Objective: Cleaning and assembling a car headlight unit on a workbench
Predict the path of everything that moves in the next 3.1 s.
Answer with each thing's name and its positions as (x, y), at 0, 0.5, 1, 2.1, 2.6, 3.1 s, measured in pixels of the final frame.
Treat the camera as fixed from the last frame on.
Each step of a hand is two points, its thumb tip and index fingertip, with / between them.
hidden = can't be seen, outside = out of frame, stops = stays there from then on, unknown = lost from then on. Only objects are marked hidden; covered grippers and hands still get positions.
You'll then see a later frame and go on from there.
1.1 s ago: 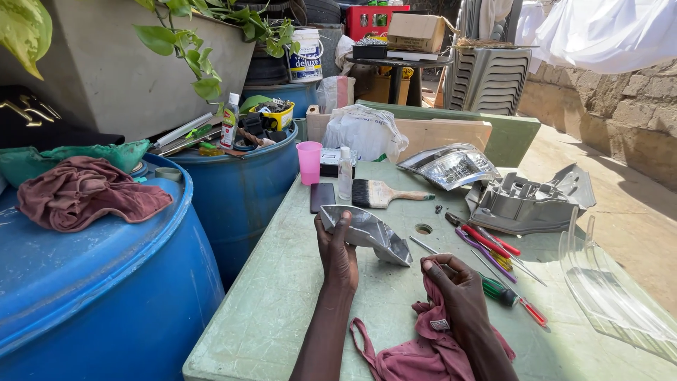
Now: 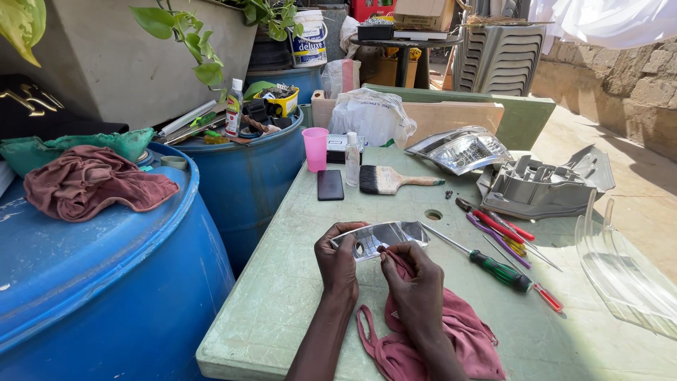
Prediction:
small chrome headlight reflector: (381, 238) (379, 239) (380, 240) (383, 241) (413, 236) (408, 240)
pink cloth with white tag: (423, 337) (402, 337) (405, 338) (395, 337) (401, 338) (406, 334)
left hand: (356, 240)/(365, 227) (357, 241)/(362, 234) stops
right hand: (383, 257)/(384, 254) (396, 254)/(395, 254) (373, 258)/(374, 266) (395, 264)/(394, 265) (413, 262)/(410, 265) (433, 255)/(433, 258)

